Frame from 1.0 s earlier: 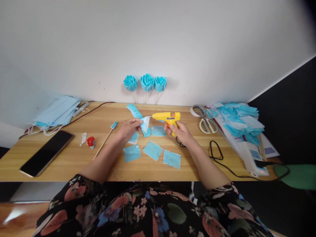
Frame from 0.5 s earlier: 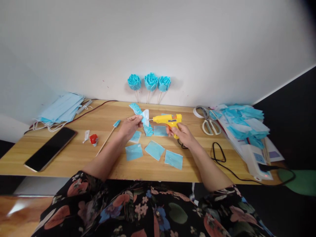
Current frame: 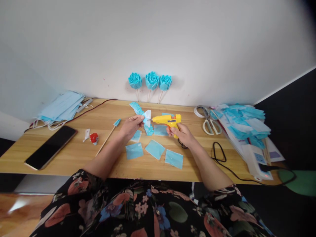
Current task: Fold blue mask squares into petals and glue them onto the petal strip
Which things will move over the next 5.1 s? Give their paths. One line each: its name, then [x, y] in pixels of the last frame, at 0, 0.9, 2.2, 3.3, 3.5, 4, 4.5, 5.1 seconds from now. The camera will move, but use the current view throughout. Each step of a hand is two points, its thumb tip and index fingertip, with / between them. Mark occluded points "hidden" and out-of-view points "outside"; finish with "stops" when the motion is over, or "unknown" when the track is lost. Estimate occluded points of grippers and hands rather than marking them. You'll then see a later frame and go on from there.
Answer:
yellow hot glue gun: [169, 120] [167, 124] [174, 118] [172, 118] [173, 118] [173, 118] [172, 120] [191, 109]
right hand: [171, 128]/[168, 131] [169, 131]/[166, 134] [173, 125]/[171, 128] [171, 127]/[172, 132] [171, 127]/[173, 132] [171, 127]/[174, 131] [170, 128]/[171, 129] [190, 113]/[186, 114]

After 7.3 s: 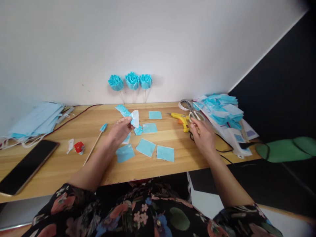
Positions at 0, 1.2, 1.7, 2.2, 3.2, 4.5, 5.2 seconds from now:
folded blue and white mask petal: [135, 119] [141, 126] [141, 128] [141, 127] [139, 125] [135, 116] [132, 115]
left hand: [132, 118]/[132, 121] [142, 124]/[139, 126] [142, 124]/[139, 128] [142, 124]/[139, 128] [138, 121]/[136, 126] [136, 120]/[136, 121] [133, 118]/[131, 121]
right hand: [190, 125]/[188, 118] [140, 121]/[133, 115] [140, 120]/[135, 113] [140, 120]/[136, 114] [141, 117]/[137, 109] [137, 121]/[139, 122] [137, 120]/[139, 120]

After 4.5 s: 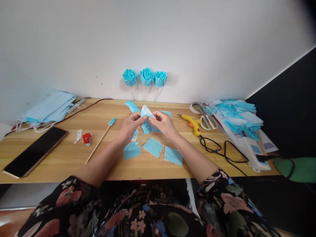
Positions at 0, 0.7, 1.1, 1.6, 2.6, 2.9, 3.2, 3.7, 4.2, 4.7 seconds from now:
folded blue and white mask petal: [147, 113] [144, 112] [144, 113] [145, 114] [147, 115] [149, 117] [152, 123] stops
left hand: [148, 117]/[146, 118] [144, 114]/[142, 118] [145, 115]/[142, 118] [145, 116]/[144, 119] [147, 117]/[145, 120] [150, 119]/[146, 122] [153, 124]/[149, 127] [152, 121]/[147, 129] stops
right hand: [148, 118]/[150, 120] [149, 118]/[150, 118] [149, 118]/[152, 121] [156, 111]/[150, 104] [157, 109]/[157, 111] [158, 110]/[157, 104] [155, 111]/[151, 113] [153, 115]/[153, 117] stops

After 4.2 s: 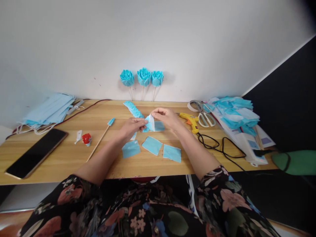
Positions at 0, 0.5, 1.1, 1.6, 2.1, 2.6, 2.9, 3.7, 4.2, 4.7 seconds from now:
right hand: [151, 114]/[150, 116] [150, 115]/[149, 117] [152, 119]/[147, 120] [155, 119]/[148, 121] [155, 115]/[151, 109] [152, 122]/[148, 114] [152, 123]/[148, 114] [152, 123]/[148, 115] [153, 122]/[149, 113] [190, 110]/[188, 110]

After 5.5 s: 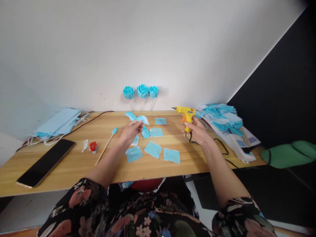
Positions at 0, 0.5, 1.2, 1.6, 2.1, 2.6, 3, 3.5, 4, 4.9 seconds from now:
yellow hot glue gun: [187, 113] [171, 109] [164, 115] [163, 116] [163, 117] [164, 115] [164, 116] [163, 117] [162, 117] [177, 113]
left hand: [144, 121]/[142, 126] [141, 120]/[140, 126] [142, 120]/[140, 125] [143, 120]/[141, 125] [143, 120]/[141, 125] [143, 120]/[140, 125] [142, 120]/[141, 125] [142, 119]/[140, 124] [142, 119]/[141, 124] [140, 118]/[136, 122]
right hand: [183, 123]/[185, 119] [170, 117]/[165, 117] [166, 119]/[162, 127] [165, 120]/[162, 127] [164, 120]/[163, 127] [166, 119]/[165, 127] [165, 121]/[164, 126] [165, 122]/[164, 129] [164, 122]/[164, 128] [178, 111]/[178, 119]

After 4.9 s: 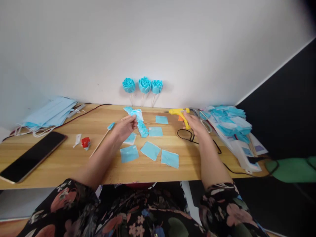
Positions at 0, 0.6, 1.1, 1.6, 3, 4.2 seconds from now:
yellow hot glue gun: [180, 113] [181, 122] stops
folded blue and white mask petal: [137, 115] [141, 118] [142, 119] [145, 120] [143, 126] [143, 124]
left hand: [137, 115]/[133, 119] [141, 116]/[135, 125] [143, 118]/[138, 127] [142, 117]/[141, 123] [143, 121]/[141, 116] [142, 120]/[141, 113]
right hand: [181, 110]/[180, 118] [184, 114]/[182, 110] [150, 124]/[146, 125] [150, 126]/[148, 128] [146, 131]/[143, 126] [153, 126]/[149, 123]

